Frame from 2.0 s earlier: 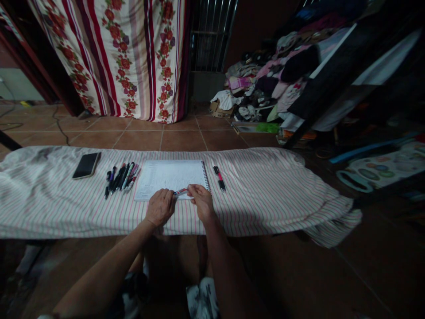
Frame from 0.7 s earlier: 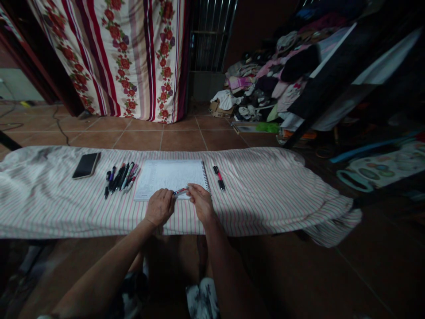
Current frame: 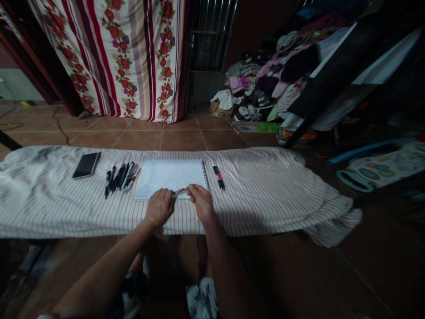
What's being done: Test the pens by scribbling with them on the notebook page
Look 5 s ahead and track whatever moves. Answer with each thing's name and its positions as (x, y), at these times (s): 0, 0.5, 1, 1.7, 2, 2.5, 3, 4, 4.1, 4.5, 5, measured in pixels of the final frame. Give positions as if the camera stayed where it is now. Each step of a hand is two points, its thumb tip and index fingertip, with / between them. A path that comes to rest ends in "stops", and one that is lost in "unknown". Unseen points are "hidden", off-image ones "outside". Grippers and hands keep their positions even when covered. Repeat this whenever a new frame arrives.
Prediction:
purple pen with red grip: (175, 194) (175, 193) (175, 193) (173, 192) (171, 192) (169, 194) (167, 194) (163, 197) stops

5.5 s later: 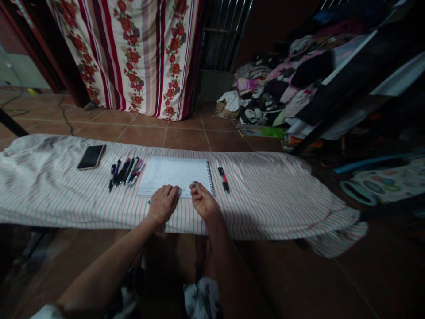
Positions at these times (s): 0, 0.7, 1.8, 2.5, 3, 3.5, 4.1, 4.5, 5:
purple pen with red grip: (165, 195) (164, 194) (165, 183) (168, 176) stops
small clear pen tip cone: (193, 184) (195, 175) (194, 176) (196, 176) stops
left hand: (178, 195)/(178, 189) (177, 192)/(177, 189) (177, 180)/(178, 177) (179, 177)/(180, 176) (180, 178)/(181, 172) (180, 177)/(181, 172) (180, 177)/(181, 173) stops
right hand: (193, 185)/(196, 183) (196, 173)/(194, 174) (195, 176)/(192, 176) (199, 177)/(196, 176) (200, 177)/(196, 177) (200, 178)/(196, 177) (198, 178)/(195, 178) (199, 176)/(197, 175) (197, 177)/(194, 177)

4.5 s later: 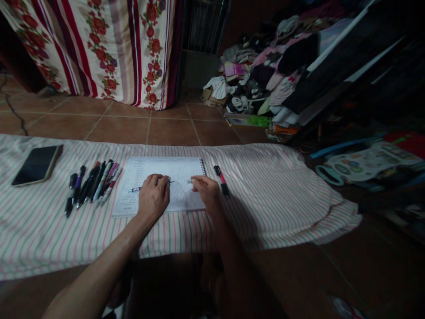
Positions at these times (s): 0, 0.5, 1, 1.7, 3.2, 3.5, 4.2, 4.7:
small clear pen tip cone: (190, 181) (188, 184) (185, 180) (180, 184) (177, 184) (177, 184) (178, 183) (181, 183)
left hand: (168, 184)/(170, 179) (169, 185)/(170, 181) (172, 185)/(174, 184) (181, 186)/(180, 186) (178, 187)/(175, 191) (177, 186)/(173, 191) (176, 185)/(174, 189) (180, 185)/(177, 184)
right hand: (193, 180)/(190, 179) (190, 182)/(186, 182) (188, 179)/(187, 177) (183, 180)/(182, 179) (181, 182)/(178, 179) (179, 182)/(178, 179) (181, 180)/(180, 179) (184, 178)/(183, 177)

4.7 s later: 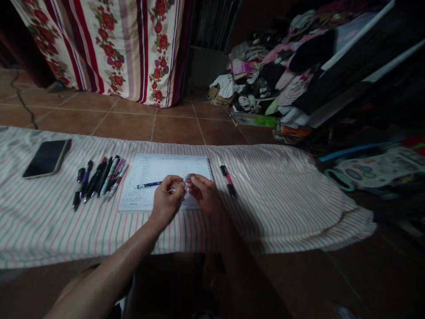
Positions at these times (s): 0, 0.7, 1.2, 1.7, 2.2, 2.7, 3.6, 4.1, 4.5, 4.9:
small clear pen tip cone: (187, 182) (185, 183) (184, 183) (184, 183) (191, 182) (198, 178) stops
left hand: (186, 183)/(183, 183) (183, 187)/(183, 185) (183, 189)/(182, 188) (181, 188)/(181, 189) (160, 179)/(163, 178) (156, 180)/(159, 177) (161, 183)/(161, 182) stops
right hand: (190, 177)/(189, 176) (189, 177)/(187, 179) (188, 178)/(186, 181) (187, 178)/(185, 182) (192, 180)/(193, 182) (201, 176)/(200, 178) (204, 175)/(201, 175) stops

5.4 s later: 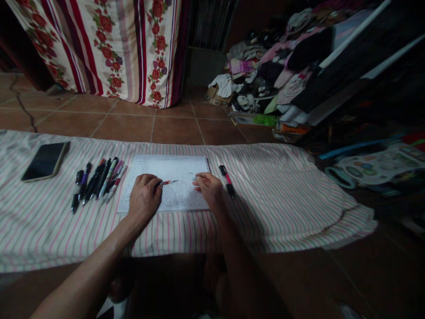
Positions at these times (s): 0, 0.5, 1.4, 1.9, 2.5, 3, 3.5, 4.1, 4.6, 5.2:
purple pen with red grip: (157, 183) (157, 183) (158, 184) (157, 183) (159, 185) (155, 186) (144, 185) (140, 183) (147, 186) (150, 188)
thin ink refill: hidden hidden hidden hidden (180, 183) (181, 184) (182, 181) (177, 179) (196, 184) (197, 187)
left hand: (160, 184)/(163, 182) (160, 185)/(162, 183) (162, 184)/(163, 182) (162, 184)/(163, 182) (170, 187)/(171, 183) (169, 188)/(169, 185) (158, 186)/(159, 183) (151, 184)/(152, 181) (160, 187)/(160, 185) (163, 189)/(164, 187)
right hand: (198, 176)/(195, 176) (197, 183)/(192, 182) (193, 184)/(192, 182) (193, 180)/(192, 177) (186, 184)/(182, 180) (189, 181)/(185, 182) (201, 177)/(197, 178) (194, 178)/(190, 179) (190, 181)/(186, 181) (192, 178)/(188, 176)

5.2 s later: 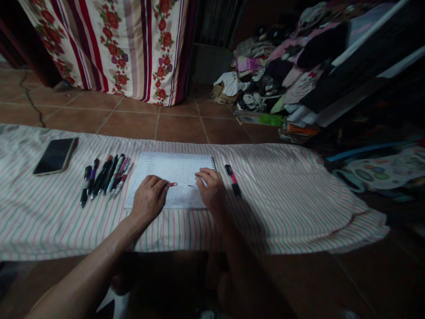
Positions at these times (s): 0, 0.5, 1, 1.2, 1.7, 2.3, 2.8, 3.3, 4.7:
left hand: (169, 186)/(170, 185) (170, 187)/(170, 185) (171, 188)/(170, 186) (170, 188)/(170, 186) (170, 188)/(170, 186) (169, 189)/(170, 187) (168, 191)/(170, 188) (161, 187)/(166, 184) (154, 193)/(155, 186)
right hand: (198, 177)/(194, 175) (196, 178)/(193, 177) (190, 183)/(189, 182) (190, 184)/(189, 183) (191, 183)/(190, 183) (189, 186)/(189, 186) (189, 187)/(189, 186) (193, 182)/(192, 182) (199, 178)/(197, 178)

